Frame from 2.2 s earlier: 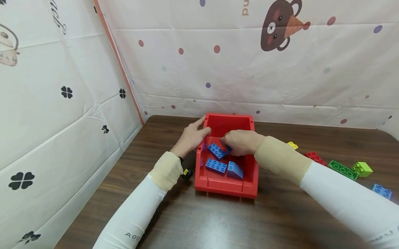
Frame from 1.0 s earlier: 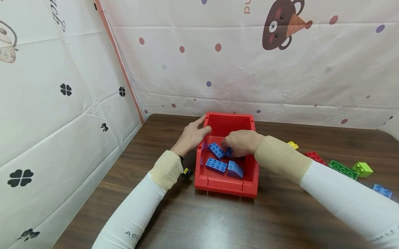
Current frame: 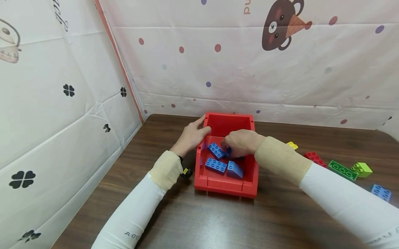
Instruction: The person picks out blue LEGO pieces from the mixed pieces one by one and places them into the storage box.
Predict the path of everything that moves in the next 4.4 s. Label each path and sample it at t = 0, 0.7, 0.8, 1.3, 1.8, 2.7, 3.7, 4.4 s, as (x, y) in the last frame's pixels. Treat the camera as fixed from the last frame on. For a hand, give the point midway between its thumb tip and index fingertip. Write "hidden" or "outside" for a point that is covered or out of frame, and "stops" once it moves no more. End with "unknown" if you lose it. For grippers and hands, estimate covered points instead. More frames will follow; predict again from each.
right hand: (229, 156) (228, 155) (228, 155) (226, 152) (224, 150) (226, 147) (239, 141) (254, 141)

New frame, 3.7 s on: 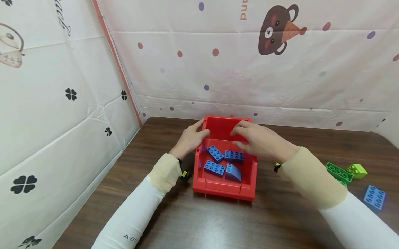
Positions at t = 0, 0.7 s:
right hand: (237, 143) (252, 143)

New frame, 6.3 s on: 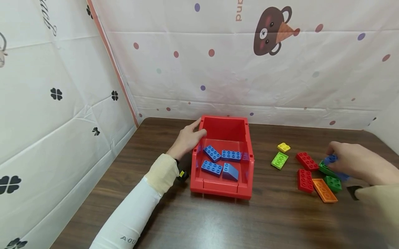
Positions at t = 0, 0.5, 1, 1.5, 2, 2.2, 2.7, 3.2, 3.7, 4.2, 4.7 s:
blue 2x4 LEGO brick: hidden (311, 160) (287, 149) (271, 141) (262, 136) (258, 134) (246, 130) (240, 129) (232, 131) (230, 135) (227, 138)

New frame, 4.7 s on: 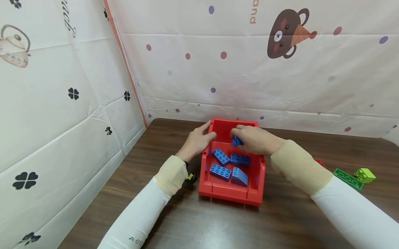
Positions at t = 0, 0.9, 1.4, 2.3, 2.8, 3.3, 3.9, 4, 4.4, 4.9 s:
blue 2x4 LEGO brick: (238, 141) (236, 144) (236, 147) (237, 149) stops

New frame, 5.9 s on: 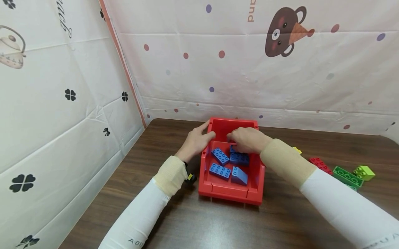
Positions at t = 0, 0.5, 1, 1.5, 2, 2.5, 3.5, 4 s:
right hand: (232, 148) (230, 145) (230, 143) (231, 145) (236, 145) (245, 142) (283, 126) unknown

